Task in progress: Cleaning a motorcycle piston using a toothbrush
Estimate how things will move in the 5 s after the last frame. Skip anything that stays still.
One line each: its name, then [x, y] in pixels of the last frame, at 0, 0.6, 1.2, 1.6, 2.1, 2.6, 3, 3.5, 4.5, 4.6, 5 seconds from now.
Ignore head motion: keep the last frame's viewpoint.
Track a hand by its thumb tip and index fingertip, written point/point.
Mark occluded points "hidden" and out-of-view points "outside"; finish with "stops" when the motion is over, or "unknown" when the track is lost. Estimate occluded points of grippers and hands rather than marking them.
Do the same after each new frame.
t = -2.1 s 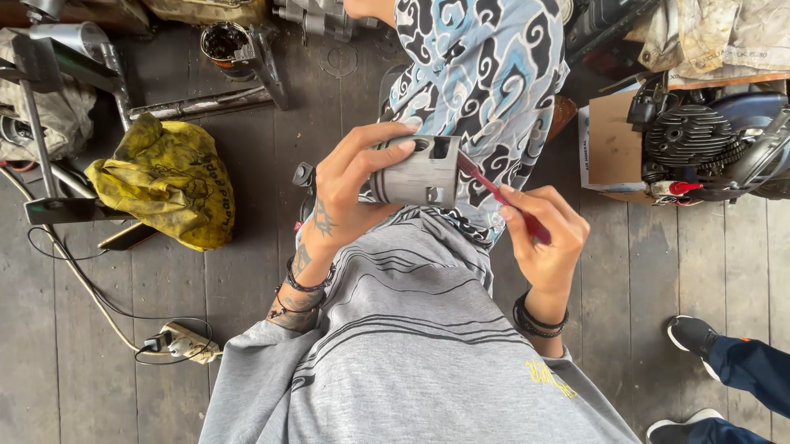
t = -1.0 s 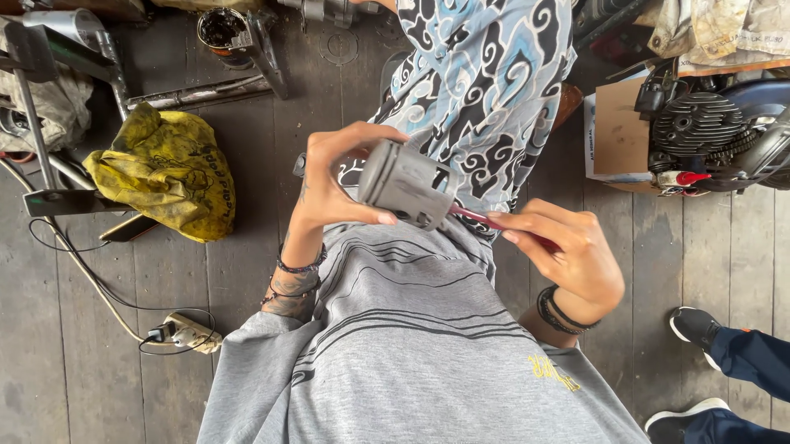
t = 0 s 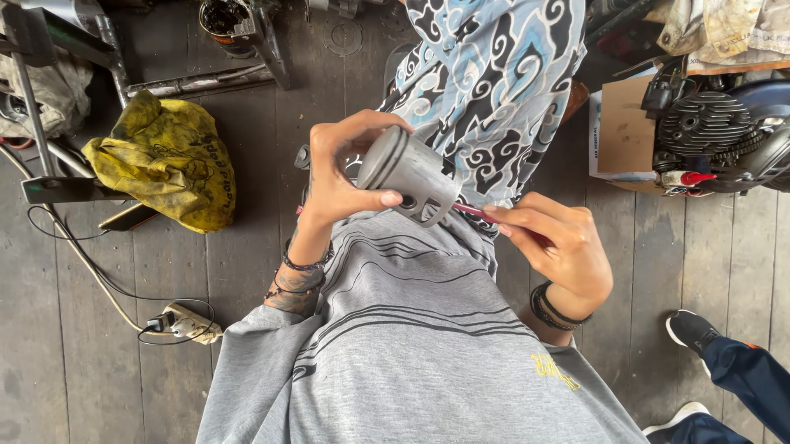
silver metal piston: [409, 175] [402, 170] [405, 179] [404, 173] [403, 171] [401, 176] [417, 176] [411, 166] [418, 172] [411, 168] [393, 171]
red toothbrush: [489, 218] [492, 227] [504, 230] [503, 224] [545, 200] [506, 203] [498, 196] [511, 206] [523, 190] [541, 184] [531, 207]
left hand: [410, 207]/[407, 129] [406, 209]/[395, 125] [406, 232]/[394, 130] [407, 224]/[388, 125] [408, 217]/[379, 131] [384, 197]/[398, 123] [413, 183]/[420, 137] [403, 162]/[410, 134] [402, 141]/[404, 160] [389, 139]/[401, 160] [348, 123]/[408, 145]
right hand: [500, 221]/[483, 217] [508, 230]/[486, 221] [522, 236]/[504, 228] [520, 226]/[502, 216] [555, 214]/[544, 191] [516, 221]/[521, 200] [506, 199]/[496, 196] [527, 211]/[512, 209] [544, 196]/[531, 192] [558, 198]/[558, 185] [552, 240]/[579, 215]

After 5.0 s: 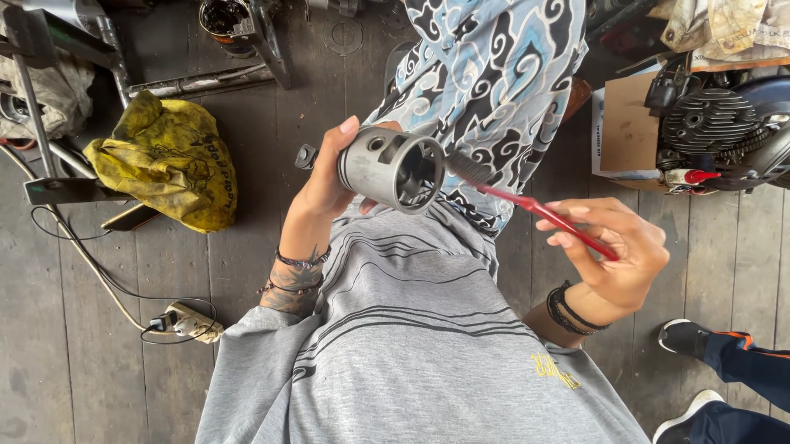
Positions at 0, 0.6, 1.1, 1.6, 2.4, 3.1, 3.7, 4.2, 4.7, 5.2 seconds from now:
silver metal piston: [391, 169] [407, 171] [413, 169] [411, 181] [412, 198] [435, 173] [419, 185] [435, 199] [418, 173] [425, 176]
red toothbrush: [531, 205] [532, 199] [550, 194] [573, 206] [560, 201] [585, 183] [581, 216] [545, 229] [530, 232] [547, 237]
left hand: [345, 121]/[406, 142] [371, 129]/[406, 158] [380, 130]/[424, 143] [376, 156]/[417, 158] [376, 205]/[415, 161] [433, 206]/[405, 154] [423, 198]/[395, 151] [441, 204]/[441, 177] [426, 172]/[420, 144] [432, 181]/[428, 144]
right hand: [552, 237]/[579, 213] [566, 218]/[624, 203] [616, 230]/[645, 220] [671, 218]/[654, 212] [648, 193]/[641, 198] [650, 172]/[647, 169] [691, 264]/[661, 229] [597, 275]/[610, 246] [573, 279]/[585, 260] [607, 278]/[614, 266]

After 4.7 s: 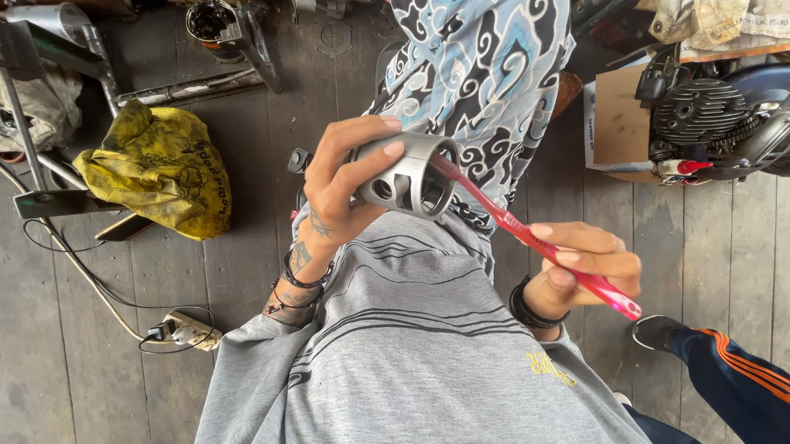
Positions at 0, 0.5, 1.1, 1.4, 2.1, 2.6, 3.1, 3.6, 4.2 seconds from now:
silver metal piston: [406, 175] [414, 178] [425, 185] [410, 178] [419, 173] [420, 178] [402, 158] [405, 162] [395, 151]
red toothbrush: [521, 231] [538, 236] [523, 238] [595, 237] [529, 222] [536, 210] [543, 209] [557, 198] [561, 199]
left hand: [415, 174]/[406, 147] [422, 182]/[416, 146] [430, 190]/[436, 162] [420, 184]/[424, 155] [417, 183]/[431, 148] [431, 186]/[431, 153] [414, 167]/[403, 137] [418, 176]/[404, 130] [401, 168]/[389, 119]
right hand: [564, 276]/[576, 257] [597, 275]/[606, 262] [568, 259]/[595, 243] [688, 282]/[694, 244] [586, 240]/[585, 215] [601, 229]/[585, 204] [624, 230]/[607, 212] [623, 223]/[619, 212] [621, 222]/[631, 212]

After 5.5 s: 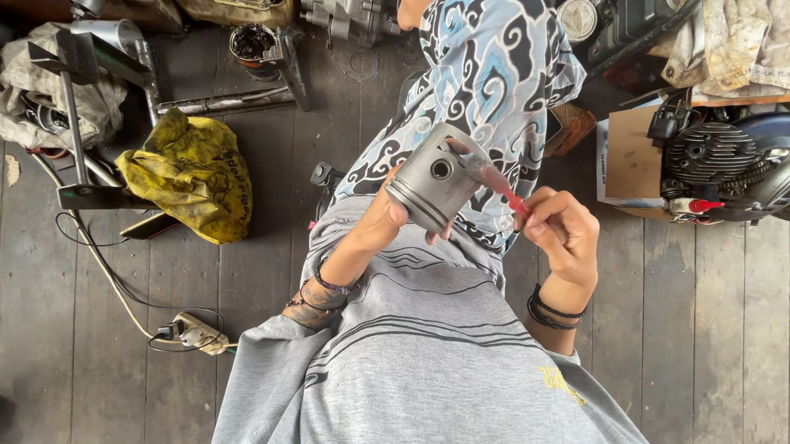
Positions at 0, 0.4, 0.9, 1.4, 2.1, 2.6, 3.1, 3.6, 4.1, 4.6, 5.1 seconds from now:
red toothbrush: [509, 194] [508, 217] [494, 225] [494, 218] [487, 224] [492, 219] [519, 201] [515, 214] stops
left hand: [388, 208]/[454, 187] [398, 209]/[468, 145] [368, 188]/[463, 190] [442, 233]/[434, 112] [387, 228]/[449, 153] [381, 194]/[426, 154] [452, 253]/[436, 121] [449, 253]/[430, 117] [454, 244]/[422, 118] stops
right hand: [530, 218]/[528, 222] [524, 230]/[522, 233] [511, 232]/[508, 239] [510, 227]/[507, 234] [504, 222]/[500, 236] [502, 227]/[501, 231] [530, 211]/[525, 196] [529, 223]/[523, 210] stops

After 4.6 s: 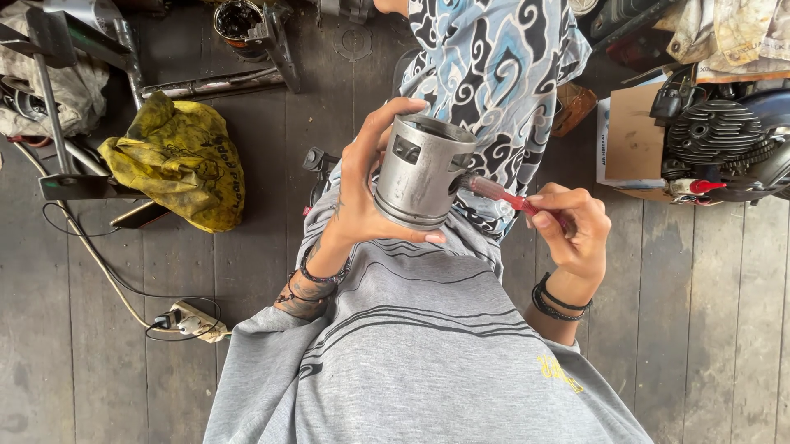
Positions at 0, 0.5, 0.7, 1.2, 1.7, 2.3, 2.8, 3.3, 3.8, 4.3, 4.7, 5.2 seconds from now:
silver metal piston: [422, 171] [426, 171] [426, 171] [417, 164] [415, 167] [417, 167] [424, 169] [426, 165] [431, 167] [431, 176] [433, 170] [437, 166]
red toothbrush: [517, 202] [513, 204] [510, 212] [514, 206] [547, 201] [584, 252] [566, 242] [565, 236] [561, 223] [608, 224] [542, 241] [545, 227]
left hand: [451, 239]/[416, 106] [453, 238]/[419, 104] [455, 238]/[424, 106] [450, 233]/[406, 89] [432, 172]/[401, 104] [433, 163]/[419, 123] [426, 167]/[430, 130] [404, 166]/[435, 128] [430, 178]/[441, 135] [440, 191]/[425, 129] [453, 225]/[427, 138] [464, 209]/[424, 125]
right hand: [535, 212]/[529, 198] [532, 213]/[524, 202] [529, 217]/[521, 208] [534, 213]/[528, 202] [576, 230]/[577, 228] [605, 331]/[610, 291] [644, 305]/[614, 274] [654, 286]/[622, 260] [621, 269]/[581, 246] [681, 259]/[653, 251] [590, 264]/[580, 260] [589, 256]/[572, 250]

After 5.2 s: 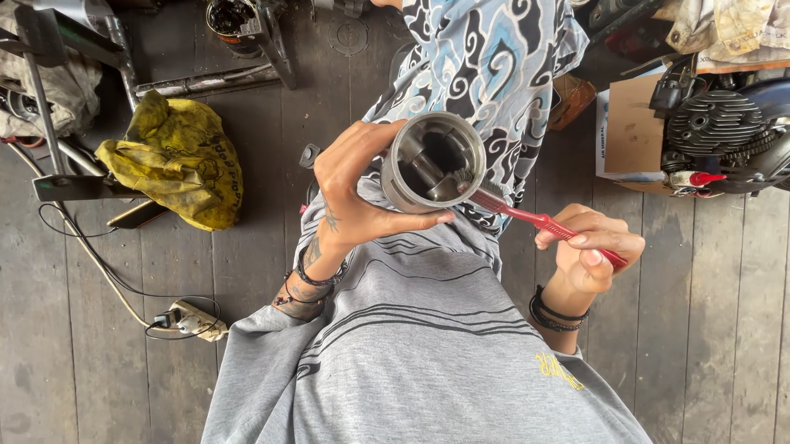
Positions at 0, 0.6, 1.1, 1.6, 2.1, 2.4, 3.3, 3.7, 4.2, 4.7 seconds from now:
silver metal piston: [433, 164] [415, 165] [435, 167] [403, 132] [417, 183] [417, 171] [429, 152] [437, 189] [423, 185] [437, 199]
red toothbrush: [543, 223] [533, 209] [552, 215] [595, 212] [533, 233] [516, 226] [602, 199] [600, 228] [565, 227] [573, 228]
left hand: [461, 207]/[419, 122] [424, 167]/[390, 122] [436, 172]/[410, 125] [422, 172]/[375, 98] [435, 177]/[400, 131] [453, 191]/[405, 130] [449, 200]/[397, 108] [442, 220]/[419, 137] [418, 225]/[408, 142] [422, 233]/[427, 153]
right hand: [588, 252]/[571, 246] [586, 238]/[563, 232] [607, 253]/[586, 239] [638, 253]/[623, 236] [589, 247]/[572, 241] [565, 237]/[550, 237] [646, 236]/[634, 229] [708, 274]/[655, 247] [661, 275]/[610, 243] [672, 261]/[606, 243]

